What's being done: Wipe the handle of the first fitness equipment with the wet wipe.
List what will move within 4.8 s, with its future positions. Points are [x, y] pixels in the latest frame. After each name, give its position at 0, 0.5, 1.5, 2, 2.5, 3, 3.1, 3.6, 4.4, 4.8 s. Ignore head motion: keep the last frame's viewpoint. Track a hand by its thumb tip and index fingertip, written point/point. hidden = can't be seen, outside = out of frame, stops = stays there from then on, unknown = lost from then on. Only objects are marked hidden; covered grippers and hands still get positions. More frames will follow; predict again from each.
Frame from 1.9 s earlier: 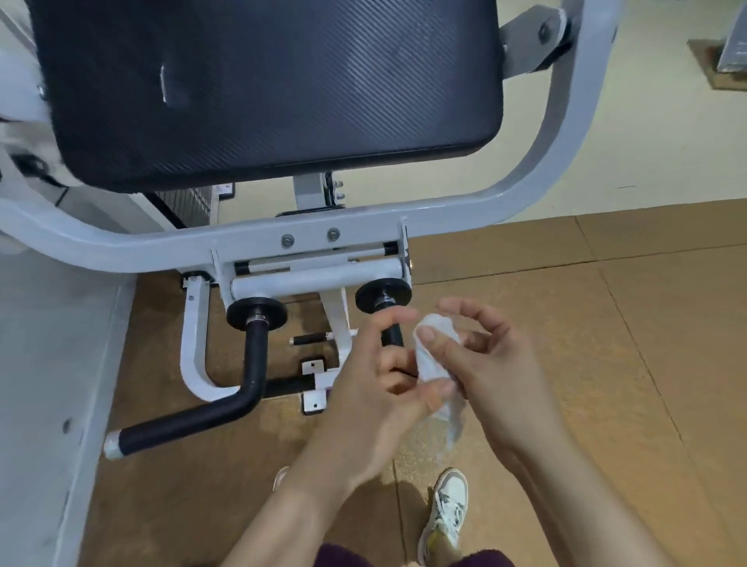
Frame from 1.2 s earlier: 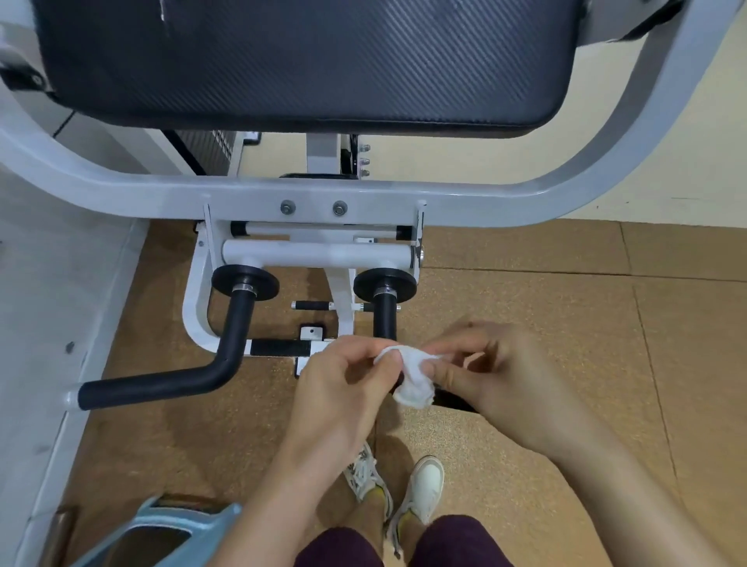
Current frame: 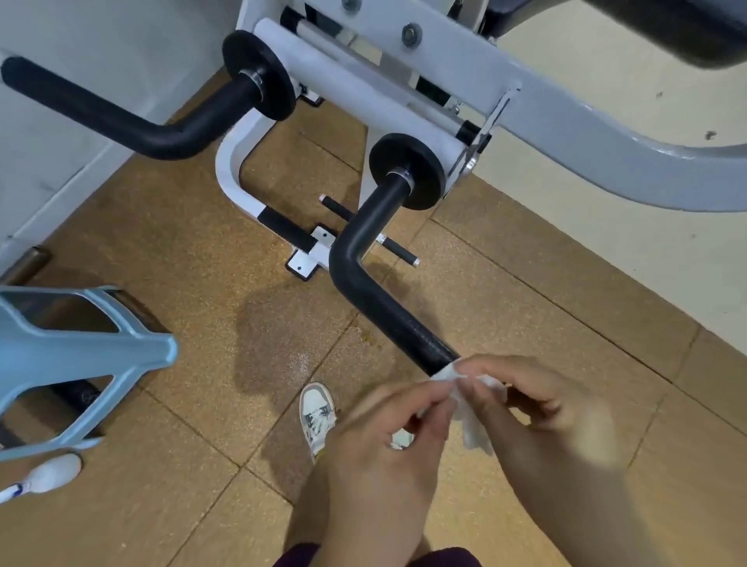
white wet wipe: [469, 400] [443, 382] [419, 371] [421, 361] [410, 343] [363, 304] [378, 321] [331, 263] [355, 216] [355, 213]
left hand: [461, 403]/[458, 378] [436, 397]/[442, 362] [428, 377]/[426, 367] [433, 372]/[425, 362] [463, 381]/[413, 361] [448, 353]/[380, 303] [422, 344]/[389, 309] [379, 307]/[361, 280] [342, 268]/[342, 237] [338, 227]/[360, 205]
right hand: [455, 378]/[450, 372] [455, 362]/[437, 362] [419, 362]/[420, 366] [430, 350]/[422, 360] [420, 346]/[409, 350] [372, 298]/[363, 305] [381, 314]/[374, 316] [342, 257]/[333, 253] [366, 209]/[355, 208] [371, 212]/[360, 212]

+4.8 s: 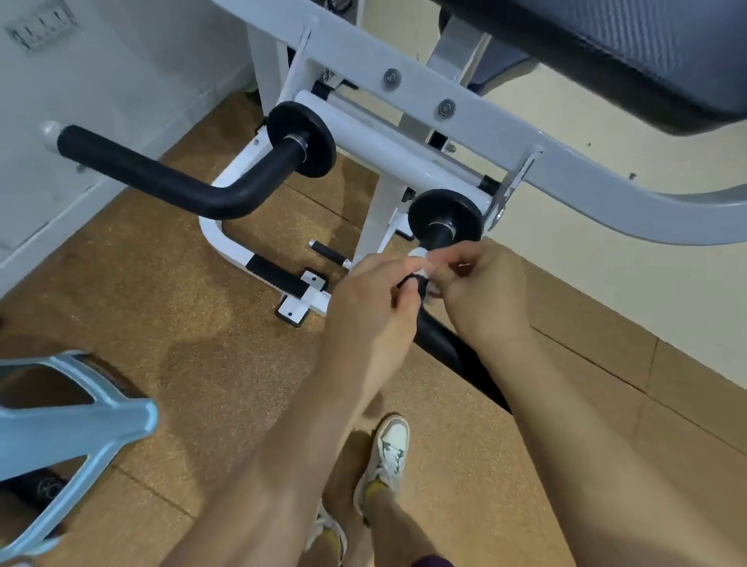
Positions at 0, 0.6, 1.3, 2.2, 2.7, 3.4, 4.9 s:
white wet wipe: [420, 262] [443, 234] [448, 219] [428, 229] [434, 234] [423, 253] [402, 287]
left hand: [413, 276]/[429, 254] [439, 250]/[445, 226] [449, 214]/[450, 214] [429, 226]/[430, 222] [438, 217]/[438, 211] [429, 228]/[436, 243] [402, 276]/[407, 262]
right hand: [429, 259]/[421, 260] [453, 235]/[453, 234] [453, 228]/[452, 226] [456, 266]/[449, 223] [457, 250]/[449, 228] [447, 256]/[449, 230] [414, 346]/[409, 314]

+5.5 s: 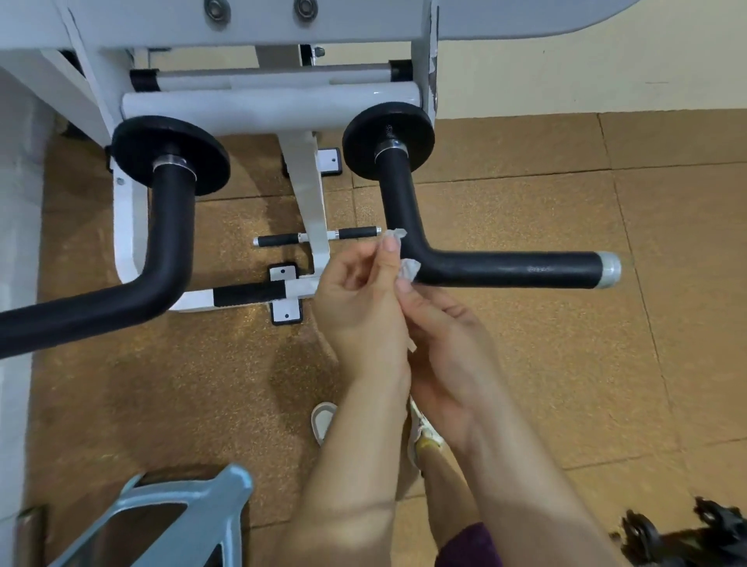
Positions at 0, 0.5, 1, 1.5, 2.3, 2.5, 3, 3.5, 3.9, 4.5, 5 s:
white wet wipe: [407, 267] [411, 277] [454, 288] [460, 296] [559, 296] [578, 297] [606, 257] [530, 249] [514, 249] [434, 235] [435, 239]
left hand: [393, 240]/[392, 240] [400, 274]/[403, 260] [412, 280]/[407, 257] [437, 263]/[444, 237] [499, 271]/[509, 250] [500, 271]/[510, 250] [508, 273]/[531, 249] [476, 259]/[481, 249] [454, 252]/[433, 210] [442, 255]/[398, 201] [439, 258]/[397, 199]
right hand: [394, 287]/[377, 277] [394, 293]/[389, 274] [433, 294]/[442, 278] [440, 298]/[439, 267] [538, 299]/[550, 266] [562, 301]/[560, 272] [612, 254]/[583, 251] [527, 251]/[511, 243] [511, 246]/[489, 244] [431, 227]/[429, 222] [426, 224]/[430, 217]

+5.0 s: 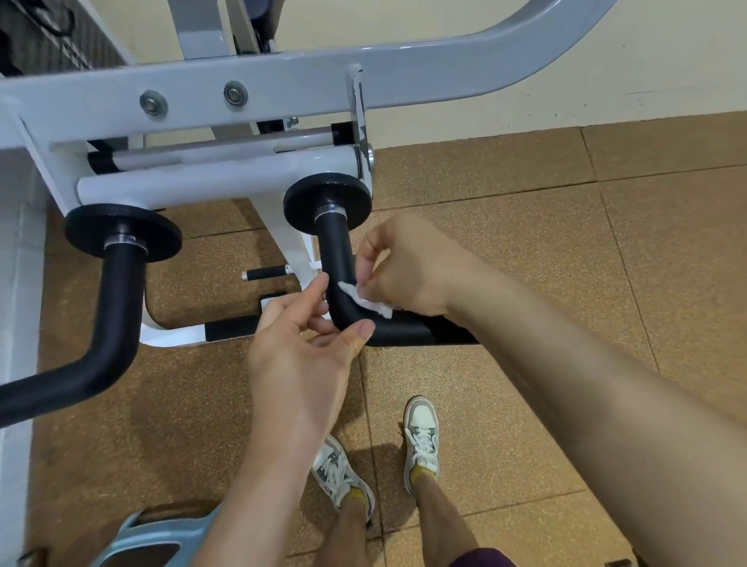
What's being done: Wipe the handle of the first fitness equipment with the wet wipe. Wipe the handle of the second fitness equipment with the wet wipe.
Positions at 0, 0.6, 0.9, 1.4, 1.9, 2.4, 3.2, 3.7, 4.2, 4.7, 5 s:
white wet wipe: [366, 300] [361, 277] [351, 226] [321, 210] [356, 226] [357, 219] hidden hidden hidden hidden hidden
left hand: [367, 321]/[327, 265] [357, 282]/[328, 239] [355, 243]/[343, 209] [314, 219]/[314, 202] [341, 205]/[348, 214] [292, 248]/[321, 232] unknown
right hand: [360, 285]/[357, 282] [358, 259]/[360, 256] [344, 213]/[357, 219] [333, 209]/[325, 222] [357, 224]/[348, 232] [345, 219]/[344, 214] unknown

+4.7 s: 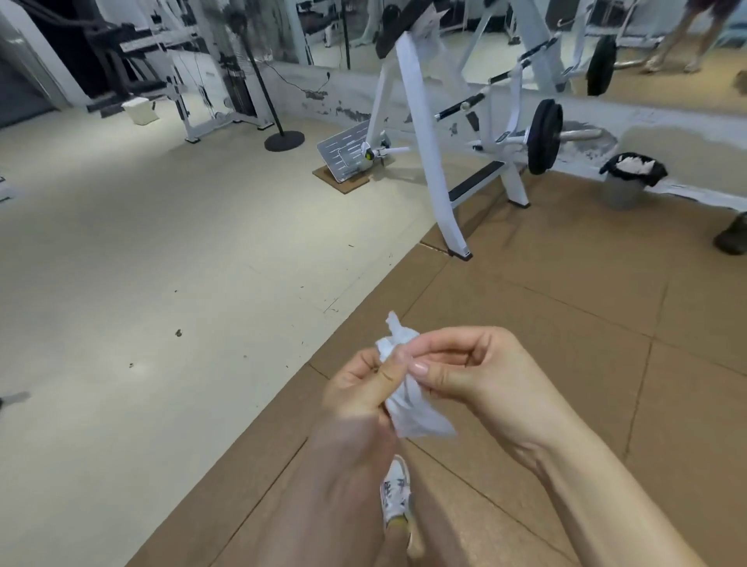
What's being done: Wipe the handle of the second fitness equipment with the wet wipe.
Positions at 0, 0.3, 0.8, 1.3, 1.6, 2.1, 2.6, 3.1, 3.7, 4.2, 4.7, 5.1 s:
white wet wipe: [409, 386] [404, 213] [456, 105] [481, 70] [465, 63] [473, 48] [483, 67] [477, 89] [468, 99] stops
left hand: [410, 346]/[408, 360] [400, 191]/[409, 209] [446, 95]/[437, 101] [470, 73]/[472, 76] [459, 57]/[455, 56] [470, 48]/[470, 50] [481, 62]/[484, 61] [474, 88]/[474, 85] [470, 99]/[468, 97] [468, 100]/[463, 99] [471, 98]/[464, 101] [465, 94]/[466, 103]
right hand: [406, 370]/[400, 359] [397, 194]/[402, 197] [461, 101]/[462, 97] [491, 64]/[490, 61] [477, 58]/[478, 53] [476, 44]/[473, 38] [486, 68]/[483, 71] [473, 91]/[474, 88] [471, 99]/[468, 101] [469, 98]/[467, 102] [479, 104]/[470, 99] [479, 103]/[472, 98]

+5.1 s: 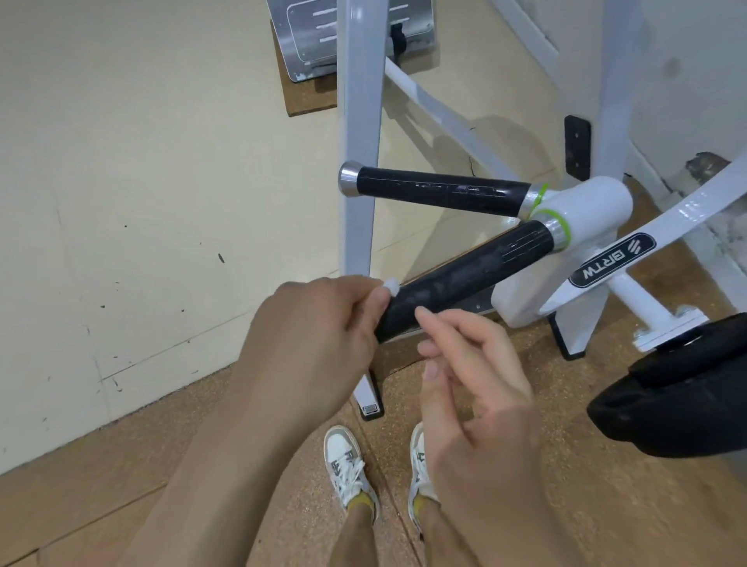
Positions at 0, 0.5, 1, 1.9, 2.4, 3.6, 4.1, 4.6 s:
white wet wipe: [391, 288] [398, 285] [417, 313] [411, 312] [413, 276] [477, 262] [486, 257] [525, 246]
left hand: [382, 268]/[375, 308] [386, 313]/[401, 314] [393, 335]/[406, 291] [398, 280]/[405, 228] [380, 309]/[412, 269] [482, 280]/[474, 264] [480, 291]/[482, 301] [521, 235]/[522, 248]
right hand: [433, 363]/[414, 309] [420, 338]/[418, 300] [425, 328]/[423, 299] [400, 335]/[404, 275] [420, 287]/[410, 282] [485, 287]/[491, 247] [511, 296]/[515, 273] [527, 298]/[537, 266]

